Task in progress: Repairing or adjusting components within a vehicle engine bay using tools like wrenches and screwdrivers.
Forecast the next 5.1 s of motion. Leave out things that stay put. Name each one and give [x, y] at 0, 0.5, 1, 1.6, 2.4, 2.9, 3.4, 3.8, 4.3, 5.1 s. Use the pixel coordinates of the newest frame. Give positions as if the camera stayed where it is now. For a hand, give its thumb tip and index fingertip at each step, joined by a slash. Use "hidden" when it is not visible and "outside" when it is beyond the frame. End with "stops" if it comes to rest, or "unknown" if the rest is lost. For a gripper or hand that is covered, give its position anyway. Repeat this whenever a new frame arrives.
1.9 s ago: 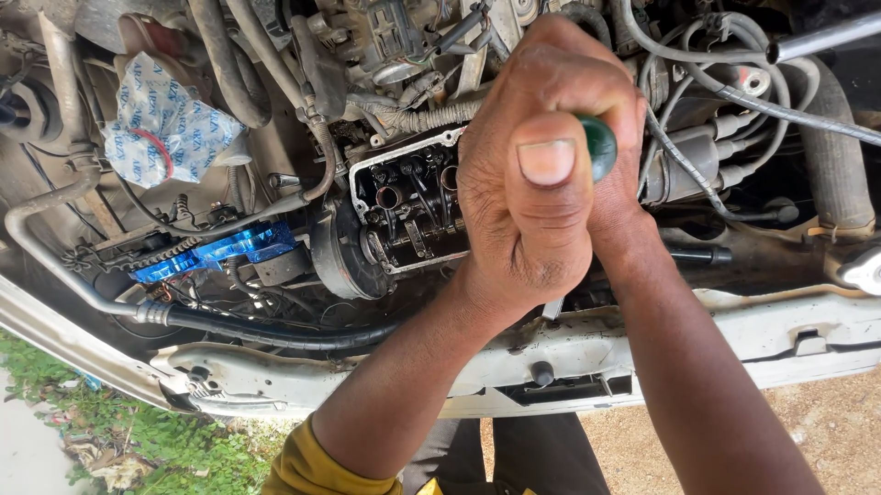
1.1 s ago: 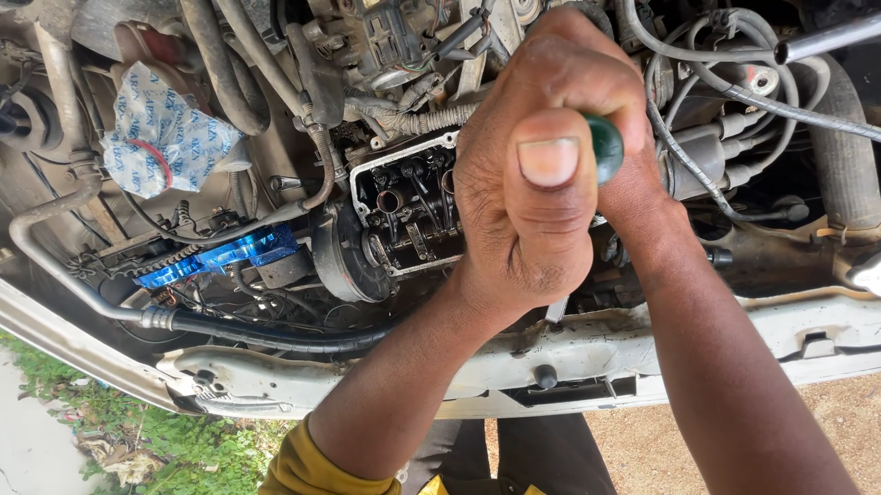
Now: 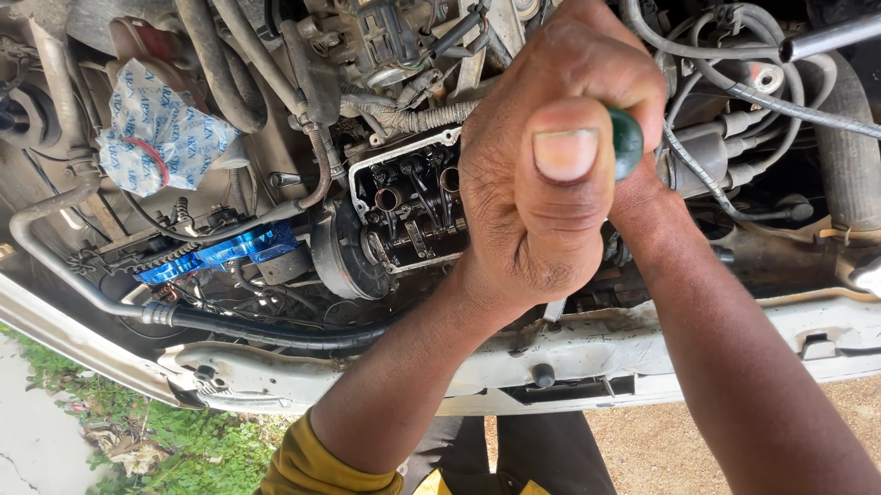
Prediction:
green-handled screwdriver with yellow shaft: [625, 143] [634, 156] [611, 158] [630, 129] [595, 154] [588, 167] [589, 142] [584, 162] [560, 155] [638, 151]
metal feeler gauge: [553, 311] [553, 311] [555, 322] [548, 318] [544, 327] [530, 320] [542, 324] [520, 316] [505, 317] [512, 315]
left hand: [571, 147]/[636, 133] [582, 161]/[658, 144] [545, 181]/[630, 148] [571, 141]/[645, 120] [524, 145]/[609, 157] [505, 151]/[602, 181] [506, 149]/[612, 152] [505, 152]/[606, 159] [505, 151]/[588, 163] [592, 138]/[653, 148]
right hand: [528, 98]/[557, 75] [602, 242]/[612, 239] [564, 220]/[564, 226] [561, 212]/[558, 212] [550, 207]/[544, 220] [557, 205]/[547, 221] [573, 209]/[559, 233] [564, 210]/[547, 232] [568, 211]/[550, 213] [575, 207]/[562, 215]

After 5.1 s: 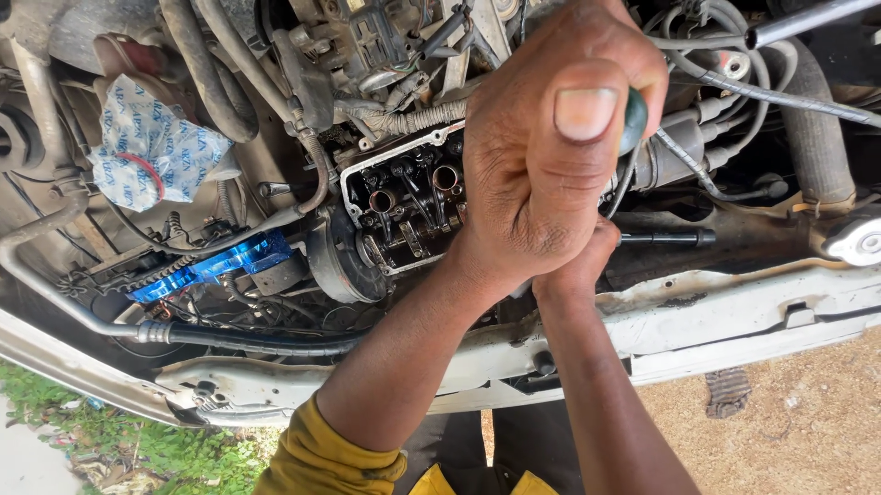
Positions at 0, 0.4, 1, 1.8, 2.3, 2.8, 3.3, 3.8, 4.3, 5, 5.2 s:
green-handled screwdriver with yellow shaft: [633, 120] [673, 146] [681, 135] [657, 117] [641, 127] [625, 117] [613, 121] [627, 129] [623, 135] [644, 149] [638, 146]
metal feeler gauge: [522, 289] hidden hidden [536, 278] [535, 282] [534, 277] [536, 280] [538, 286] [530, 285] hidden hidden
left hand: [591, 106]/[646, 118] [640, 132]/[670, 138] [641, 150]/[699, 102] [601, 110]/[667, 113] [576, 132]/[655, 128] [567, 112]/[643, 125] [556, 119]/[633, 115] [568, 125]/[641, 127] [569, 129]/[638, 135] [613, 136]/[659, 145] [599, 134]/[654, 140]
right hand: [568, 194]/[556, 203] [576, 178]/[561, 157] [571, 170]/[548, 144] [569, 187]/[566, 187] [572, 191]/[569, 187] [570, 189]/[562, 193] [563, 189]/[556, 202] [556, 203]/[555, 213] [562, 196]/[557, 203] [569, 195]/[555, 195] [563, 193]/[554, 195]

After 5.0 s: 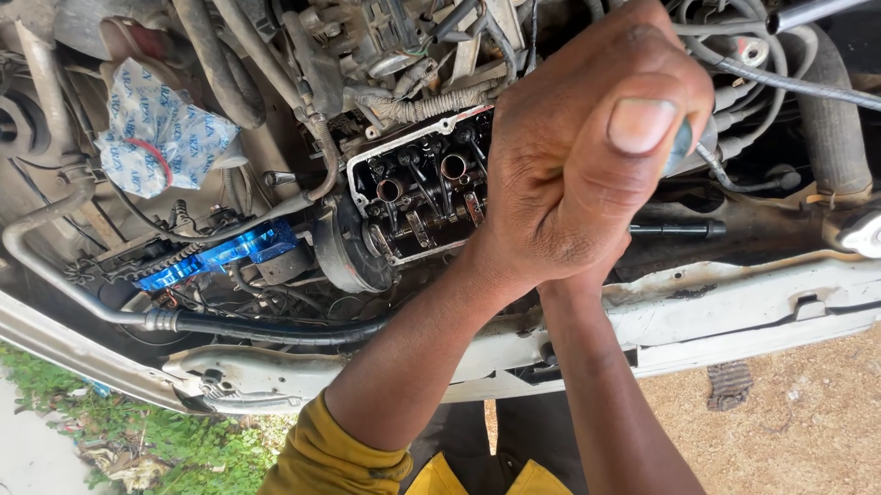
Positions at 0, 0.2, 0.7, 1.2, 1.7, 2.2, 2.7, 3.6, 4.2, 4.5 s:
green-handled screwdriver with yellow shaft: [680, 143] [674, 139] [659, 142] [625, 124] [624, 135] [642, 139] [640, 137] [645, 138] [644, 147] [682, 155]
left hand: [653, 128]/[691, 140] [639, 125]/[685, 135] [610, 134]/[673, 141] [579, 88]/[650, 117] [571, 105]/[643, 125] [590, 133]/[657, 141] [601, 122]/[652, 133] [587, 139]/[660, 128] [593, 151]/[674, 145] [654, 127]/[690, 149]
right hand: [580, 194]/[565, 195] [574, 192]/[564, 194] [556, 188]/[562, 191] [565, 181]/[561, 196] [565, 181]/[559, 200] [557, 192]/[559, 204] [569, 190]/[567, 201] [589, 189]/[572, 194] [549, 217]/[565, 211] [599, 190]/[633, 188]

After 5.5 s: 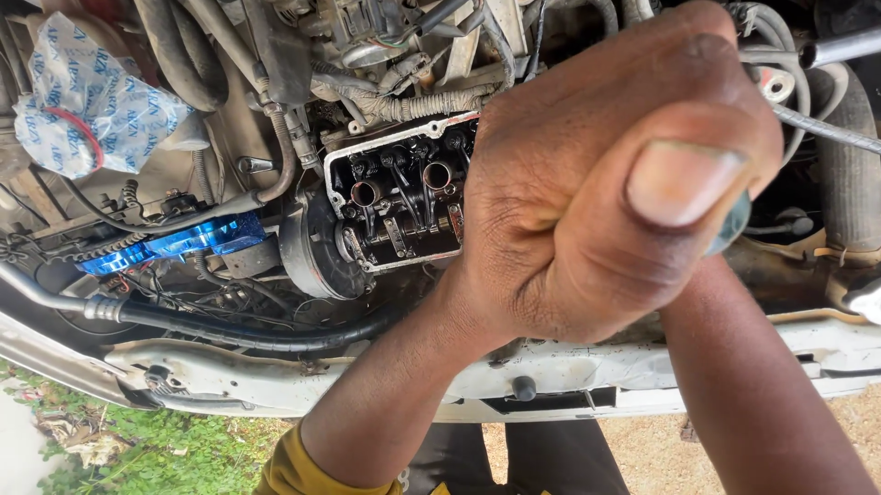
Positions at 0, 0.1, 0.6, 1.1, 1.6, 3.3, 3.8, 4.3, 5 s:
green-handled screwdriver with yellow shaft: [732, 223] [715, 217] [713, 225] [742, 229] [721, 235] [663, 231] [681, 220] [711, 221] [741, 253]
left hand: [673, 221]/[773, 164] [654, 203]/[760, 149] [670, 191]/[696, 218] [700, 191]/[732, 222] [664, 189]/[716, 222] unknown
right hand: [504, 143]/[518, 114] [485, 165]/[499, 129] [546, 159]/[562, 116] [524, 161]/[535, 123] [560, 132]/[566, 109] unknown

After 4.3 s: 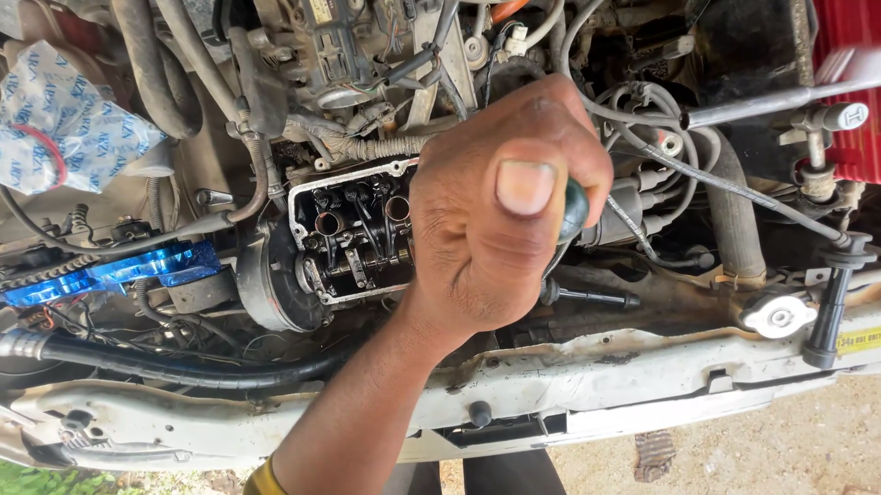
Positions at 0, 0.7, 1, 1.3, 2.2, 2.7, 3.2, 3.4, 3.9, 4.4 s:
green-handled screwdriver with yellow shaft: [573, 209] [591, 230] [590, 226] [598, 231] [344, 288] [287, 383] [263, 426] stops
silver open-end wrench: [851, 66] hidden hidden hidden [509, 191] [502, 156] [505, 165] [505, 175] [504, 178] [506, 167]
left hand: [538, 174]/[586, 209] [554, 208]/[595, 225] [549, 204]/[599, 220] [551, 215]/[612, 218] [23, 466]/[186, 469] [333, 374]/[303, 320] [334, 368]/[326, 333] [333, 369]/[324, 339] [338, 374]/[329, 349] [337, 372]/[326, 346]
right hand: [769, 248]/[755, 216] [522, 192]/[541, 151] [512, 192]/[520, 151] [501, 195]/[522, 171] [561, 215]/[545, 205] [566, 168]/[523, 158] [562, 166]/[525, 156] [557, 177]/[521, 165] [552, 189]/[525, 175] [544, 177]/[538, 169]

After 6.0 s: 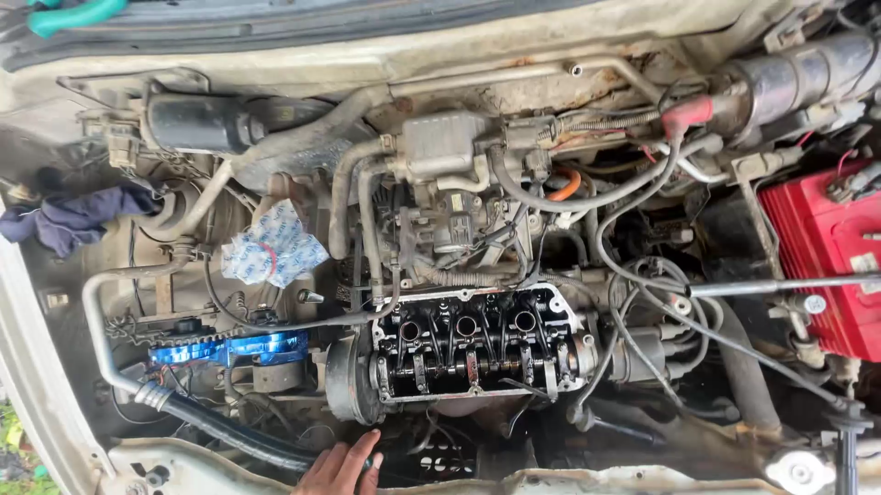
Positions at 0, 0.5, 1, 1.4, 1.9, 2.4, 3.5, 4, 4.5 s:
green-handled screwdriver with yellow shaft: [368, 463] [368, 472] outside outside outside outside outside stops
silver ring spanner: hidden hidden [669, 234] [590, 333] [557, 313] [556, 317] [618, 333] [571, 308] [563, 317]

